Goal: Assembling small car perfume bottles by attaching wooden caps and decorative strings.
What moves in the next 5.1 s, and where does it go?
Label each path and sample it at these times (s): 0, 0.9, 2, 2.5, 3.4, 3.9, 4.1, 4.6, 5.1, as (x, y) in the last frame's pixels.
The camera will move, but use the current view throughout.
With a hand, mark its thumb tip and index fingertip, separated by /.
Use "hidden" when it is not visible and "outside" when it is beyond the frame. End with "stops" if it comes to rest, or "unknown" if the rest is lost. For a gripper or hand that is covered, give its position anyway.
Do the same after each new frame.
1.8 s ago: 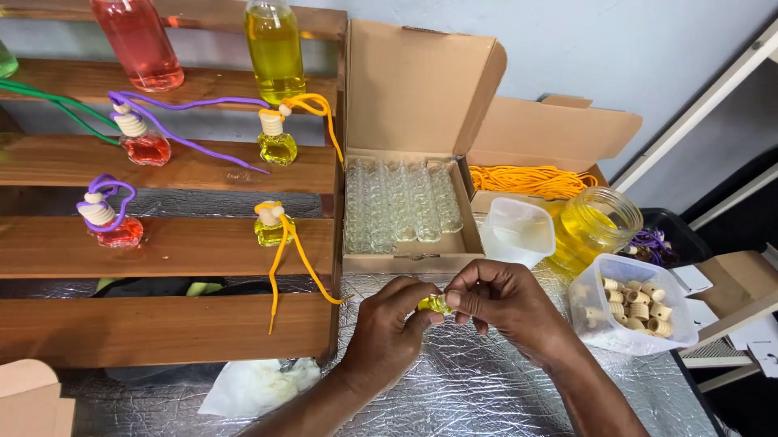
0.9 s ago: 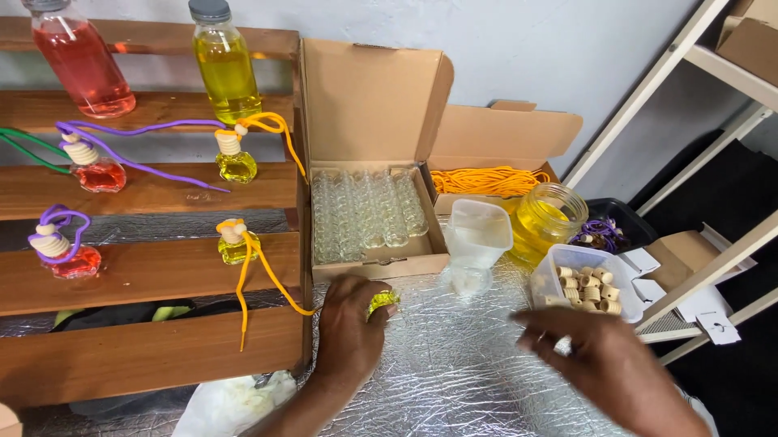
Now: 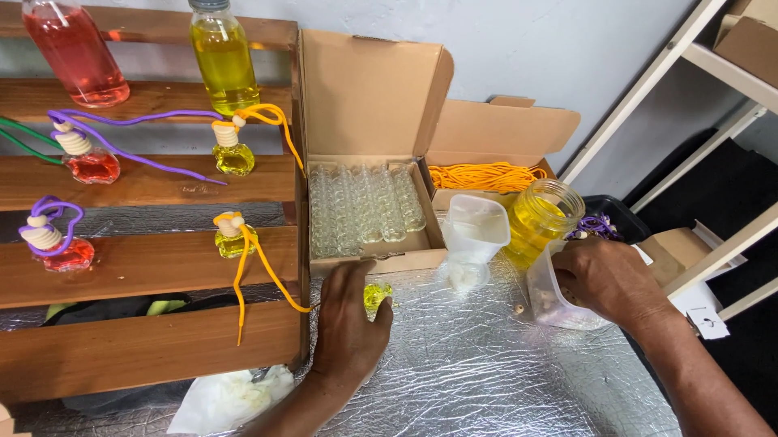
ribbed wooden cap: hidden hidden (474, 326) (448, 347) (458, 383) (458, 380) (456, 375) (454, 380) (441, 352)
orange cord: hidden hidden hidden hidden hidden (478, 154) (489, 139) (583, 36) (549, 333)
left hand: (385, 300)/(373, 261) (386, 300)/(378, 283) (444, 341)/(447, 309) (447, 353)/(456, 329) (459, 385)/(474, 382) (457, 387)/(471, 380) (459, 385)/(470, 373) (458, 392)/(469, 377) (444, 357)/(458, 347)
right hand: (550, 272)/(540, 260) (555, 273)/(534, 244) (470, 347)/(468, 318) (477, 222)/(473, 230) (464, 178)/(459, 178) (479, 143)/(479, 145) (501, 119)/(496, 131) (594, 32)/(589, 43) (571, 338)/(559, 328)

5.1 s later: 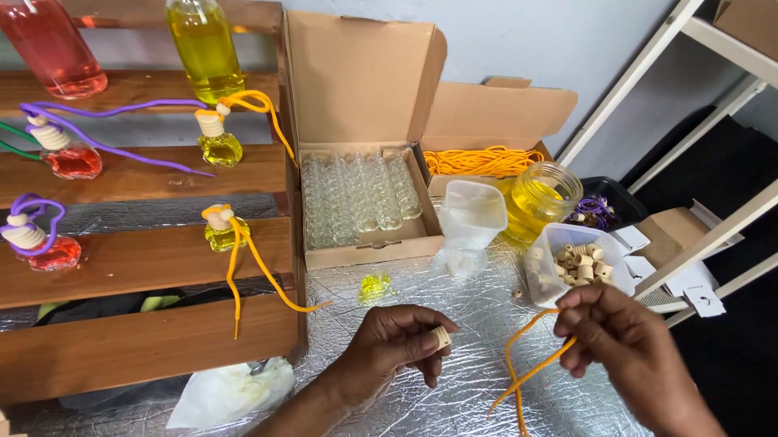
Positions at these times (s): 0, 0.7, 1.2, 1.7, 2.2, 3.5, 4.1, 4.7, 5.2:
ribbed wooden cap: (440, 337) (448, 343) (447, 342) (449, 345) (453, 354) stops
orange cord: (547, 316) (529, 332) (494, 361) (491, 359) hidden (491, 367) (493, 370) (516, 342) (512, 338)
left hand: (443, 342)/(457, 332) (451, 352)/(461, 335) (451, 358)/(453, 334) (455, 362)/(454, 339) (460, 375)/(455, 345) (462, 375)/(459, 347) (461, 374)/(456, 346) (459, 377)/(455, 350) (464, 379)/(443, 356)
right hand: (569, 319)/(558, 310) (479, 414)/(475, 402) (477, 359)/(472, 354) (472, 354)/(471, 357) (462, 358)/(462, 356) (464, 360)/(460, 357) (462, 360)/(459, 361) (459, 365)/(460, 365) (460, 364)/(448, 344)

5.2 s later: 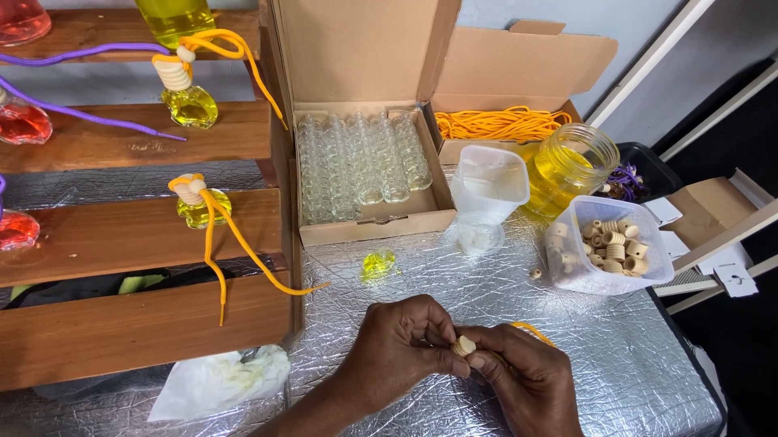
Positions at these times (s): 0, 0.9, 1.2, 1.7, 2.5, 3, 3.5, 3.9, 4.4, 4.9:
ribbed wooden cap: (463, 346) (467, 343) (533, 331) (664, 305) (457, 313) (471, 305) (507, 267) (468, 222) (482, 258) (479, 241)
orange cord: (530, 329) (501, 357) (512, 331) (607, 313) (482, 323) (471, 335) (478, 343) (469, 263) (467, 316) (466, 293)
left hand: (473, 371)/(451, 346) (446, 341)/(449, 341) (440, 335)/(441, 331) (444, 356)/(448, 352) (460, 333)/(457, 288) (476, 319)/(470, 304) (521, 283)/(500, 274) (476, 233)/(462, 230) (485, 274)/(473, 266) (476, 261)/(471, 256)
right hand: (469, 356)/(456, 333) (466, 353)/(462, 343) (526, 336)/(524, 333) (670, 306)/(662, 298) (473, 330)/(461, 294) (517, 330)/(507, 324) (464, 309)/(473, 279) (466, 284)/(465, 276) (499, 276)/(507, 204) (460, 286)/(445, 273)

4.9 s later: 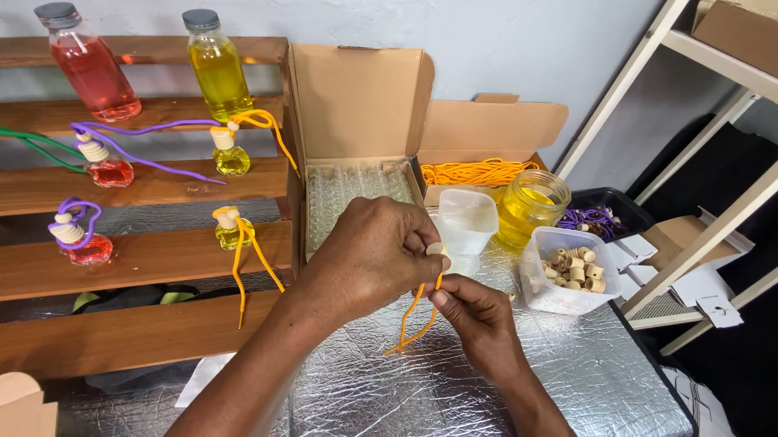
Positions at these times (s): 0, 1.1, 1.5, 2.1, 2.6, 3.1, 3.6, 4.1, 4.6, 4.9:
ribbed wooden cap: (436, 251) (406, 212) (388, 200) (452, 251) (456, 249) (466, 268) (438, 225) (405, 197) (404, 194) (385, 188)
orange cord: (434, 297) (424, 271) (407, 263) (404, 322) (441, 293) (473, 258) (443, 277) (419, 267) (419, 266) (422, 244)
left hand: (434, 266)/(432, 263) (406, 223)/(402, 222) (388, 211)/(385, 205) (452, 263)/(451, 259) (459, 260)/(454, 255) (462, 275)/(464, 279) (445, 233)/(426, 240) (412, 202)/(405, 203) (410, 199)/(407, 198) (388, 195)/(391, 175)
right hand: (432, 296)/(421, 287) (432, 306)/(410, 310) (416, 316)/(409, 337) (443, 306)/(446, 292) (437, 296)/(438, 302) (465, 298)/(482, 227) (441, 298)/(425, 315) (418, 308)/(407, 323) (419, 306)/(409, 317) (445, 290)/(440, 313)

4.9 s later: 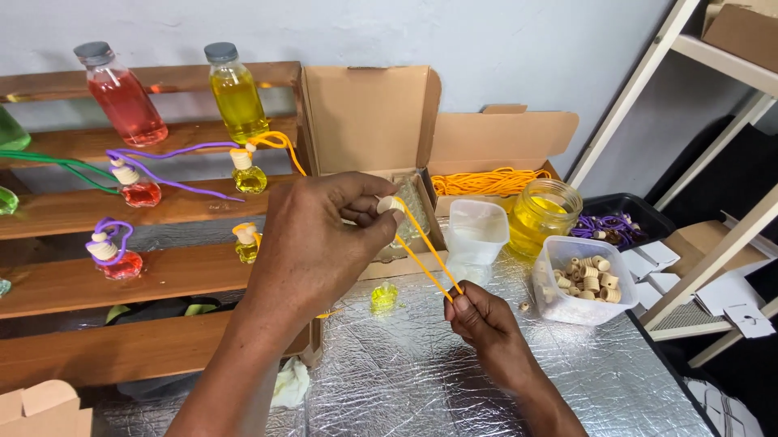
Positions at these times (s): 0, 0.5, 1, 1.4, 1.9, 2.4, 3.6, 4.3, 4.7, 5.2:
ribbed wooden cap: (390, 205) (344, 362) (338, 384) (333, 399) stops
orange cord: (429, 257) (399, 334) (419, 366) (429, 342) (430, 336) (423, 346) (413, 354) (427, 364) (426, 355) (429, 355)
left hand: (393, 212)/(396, 192) (346, 372)/(344, 371) (419, 393)/(420, 339) (428, 359)/(432, 350) (431, 344)/(421, 323) (421, 342)/(436, 338) (335, 424)/(349, 410) (436, 343)/(440, 351) (431, 340)/(433, 337) (433, 341)/(437, 339)
right hand: (455, 301)/(450, 324) (444, 311)/(452, 333) (420, 362)/(440, 371) (427, 347)/(433, 359) (433, 336)/(426, 339) (429, 338)/(427, 322) (470, 297)/(469, 309) (432, 331)/(436, 342) (427, 332)/(424, 331) (428, 327)/(426, 329)

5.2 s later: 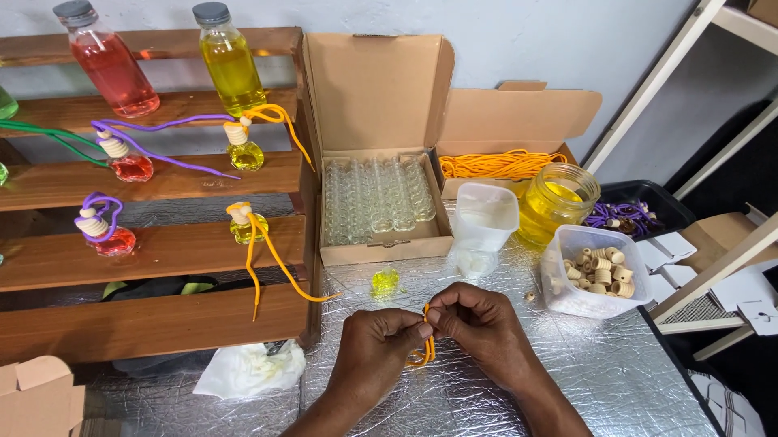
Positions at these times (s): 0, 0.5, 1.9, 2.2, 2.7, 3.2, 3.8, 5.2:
orange cord: (429, 342) (429, 343) (549, 358) (568, 371) (509, 344) (482, 347) stops
small wooden bead: (529, 296) (529, 296) (529, 296) (506, 306) (462, 323) (451, 325) (453, 327) (460, 335)
left hand: (433, 329)/(438, 326) (433, 328)/(438, 330) (510, 299)/(514, 309) (516, 336)/(522, 308) (464, 328)/(466, 316) (452, 329)/(454, 319) (455, 332)/(456, 320) (461, 337)/(457, 331)
right hand: (429, 315)/(427, 316) (429, 314)/(427, 315) (572, 319)/(558, 322) (594, 334)/(584, 344) (493, 336)/(487, 338) (463, 336)/(461, 337) (464, 339)/(459, 336) (459, 343)/(456, 327)

